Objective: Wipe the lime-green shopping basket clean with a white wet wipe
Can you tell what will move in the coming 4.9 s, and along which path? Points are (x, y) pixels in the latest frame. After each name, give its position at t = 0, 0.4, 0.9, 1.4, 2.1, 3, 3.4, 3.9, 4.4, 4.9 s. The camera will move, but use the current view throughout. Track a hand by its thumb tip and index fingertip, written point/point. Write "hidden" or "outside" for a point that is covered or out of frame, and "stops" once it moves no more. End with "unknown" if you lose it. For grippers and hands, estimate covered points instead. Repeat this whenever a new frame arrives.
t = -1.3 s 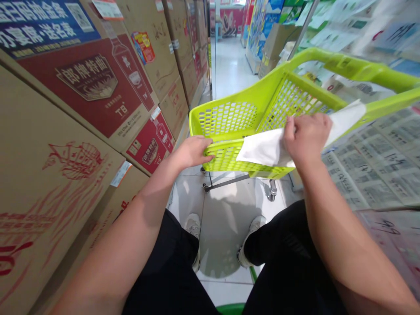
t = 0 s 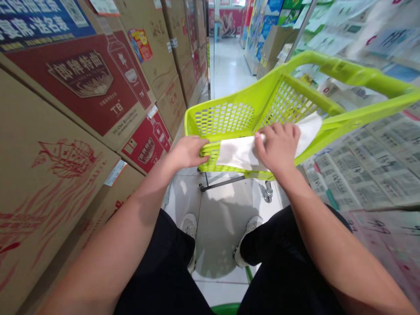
white wet wipe: (262, 149) (270, 145) (246, 150) (246, 151) (246, 150) (276, 146) (263, 146) (253, 148) stops
right hand: (255, 136)/(258, 135) (270, 130)/(268, 133) (233, 142)/(238, 143) (227, 141)/(235, 147) (228, 144)/(236, 146) (256, 133)/(257, 140) (247, 137)/(249, 140) (237, 144)/(239, 140) (231, 147)/(236, 142) (225, 151)/(232, 140)

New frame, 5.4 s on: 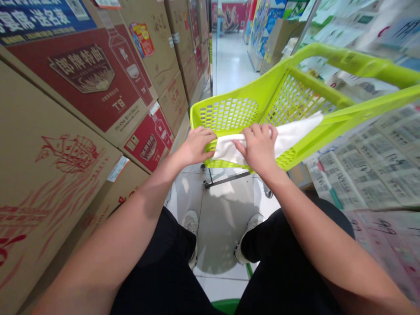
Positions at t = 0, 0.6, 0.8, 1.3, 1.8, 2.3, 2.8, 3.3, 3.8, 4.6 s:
white wet wipe: (261, 143) (272, 138) (242, 147) (284, 134) (249, 144) (262, 143) (260, 142) (246, 146) (264, 141) (300, 134)
left hand: (214, 151)/(216, 144) (210, 151)/(211, 146) (210, 151)/(213, 149) (209, 150)/(210, 142) (209, 150)/(209, 146) (212, 154)/(212, 146) (211, 153)/(210, 146) (213, 152)/(214, 147) (211, 152)/(210, 145) (206, 133)/(202, 141)
right hand: (235, 140)/(242, 136) (243, 136)/(250, 134) (219, 143)/(227, 141) (252, 131)/(264, 130) (229, 142)/(240, 136) (228, 143)/(244, 139) (237, 143)/(249, 138) (219, 149)/(228, 141) (242, 142)/(248, 133) (267, 130)/(272, 129)

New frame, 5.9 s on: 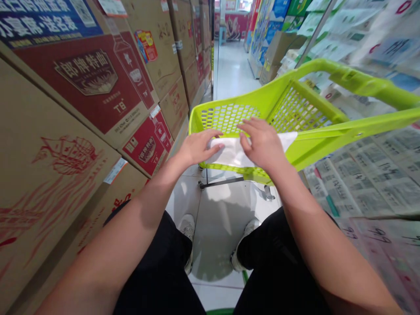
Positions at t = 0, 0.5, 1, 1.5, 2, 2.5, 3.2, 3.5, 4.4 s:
white wet wipe: (246, 151) (280, 146) (273, 148) (271, 148) (250, 150) (273, 146) (275, 146) (250, 149) (251, 151)
left hand: (221, 145)/(220, 138) (212, 154)/(211, 144) (214, 155)/(209, 147) (215, 149)/(204, 152) (219, 150)/(215, 129) (221, 151)/(215, 132) (218, 149)/(209, 150) (211, 153)/(211, 149) (216, 156)/(213, 153)
right hand: (242, 134)/(238, 129) (265, 142)/(270, 141) (251, 144)/(258, 141) (253, 143)/(262, 143) (230, 146)/(238, 145) (254, 141)/(263, 142) (262, 139)/(269, 139) (230, 144)/(238, 144) (237, 146)/(245, 148)

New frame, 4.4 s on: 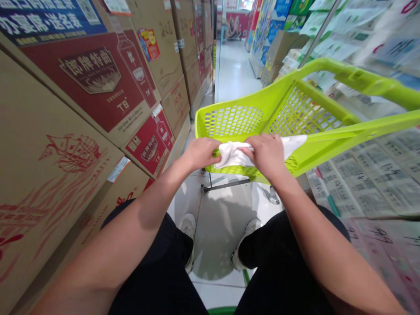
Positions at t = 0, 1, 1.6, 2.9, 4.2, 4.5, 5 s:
lime-green shopping cart: (277, 118) (277, 120) (278, 119) (258, 110) (229, 109) (225, 111) (225, 111)
white wet wipe: (255, 151) (245, 155) (245, 156) (262, 158) (239, 152) (234, 174) (247, 171)
left hand: (219, 156)/(217, 152) (219, 155)/(219, 157) (218, 154)/(216, 157) (243, 161)/(248, 149) (219, 140)/(224, 127) (214, 141)/(214, 142) (230, 161)/(225, 162)
right hand: (241, 146)/(248, 148) (227, 149)/(236, 151) (223, 148)/(225, 151) (248, 161)/(254, 158) (252, 167)/(240, 152) (256, 176)/(240, 174) (225, 174)/(236, 171)

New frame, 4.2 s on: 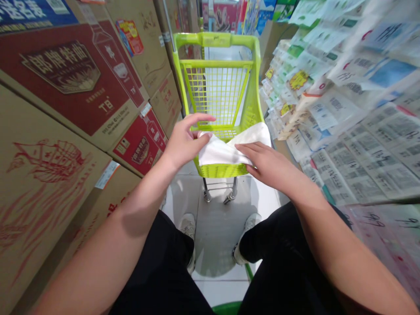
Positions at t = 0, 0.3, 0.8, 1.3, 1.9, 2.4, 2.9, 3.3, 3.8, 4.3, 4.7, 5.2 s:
lime-green shopping cart: (220, 103) (216, 105) (216, 106) (217, 103) (211, 103) (210, 104) (216, 103) (222, 103) (226, 103) (226, 104) (229, 104) (230, 105)
white wet wipe: (233, 148) (229, 171) (243, 167) (241, 157) (235, 157) (229, 154) (229, 158) (229, 161) (232, 161) (228, 163) stops
left hand: (212, 137)/(216, 123) (206, 138)/(207, 139) (224, 158)/(219, 160) (217, 157)/(220, 152) (218, 144)/(212, 151) (198, 135)/(192, 117) (198, 138)/(199, 120) (199, 139)/(203, 123) (198, 138)/(204, 127) (194, 137)/(199, 128) (197, 139)/(204, 132) (203, 137)/(210, 134)
right hand: (247, 163)/(234, 148) (252, 172)/(235, 171) (220, 172)/(232, 167) (227, 164)/(236, 158) (218, 160)/(230, 155) (224, 156)/(234, 156) (215, 158)/(227, 159) (210, 162)/(221, 161) (214, 163)/(229, 163) (217, 162)/(231, 164) (215, 164)/(229, 166) (209, 164)/(220, 164)

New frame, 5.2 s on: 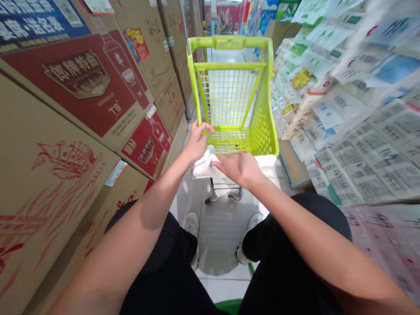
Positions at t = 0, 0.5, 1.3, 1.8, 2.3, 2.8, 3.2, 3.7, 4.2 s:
lime-green shopping cart: (232, 105) (228, 106) (212, 104) (205, 104) (203, 105) (207, 107) (204, 107) (201, 106) (200, 106)
white wet wipe: (230, 164) (265, 160) (258, 134) (255, 138) (246, 136) (247, 142) (251, 139) (246, 136) (243, 142)
left hand: (206, 137)/(212, 134) (228, 153)/(235, 134) (213, 121)/(210, 111) (217, 131)/(221, 120) (227, 123)/(227, 108) (233, 126)/(230, 112) (225, 122)/(224, 125) (218, 117)/(221, 115) (222, 124)/(223, 115)
right hand: (212, 162)/(223, 163) (243, 166)/(257, 163) (242, 118)/(236, 120) (251, 132)/(247, 127) (248, 113)/(245, 118) (245, 110)/(246, 103) (291, 138)/(285, 134) (284, 137)/(279, 137) (265, 123)/(259, 132)

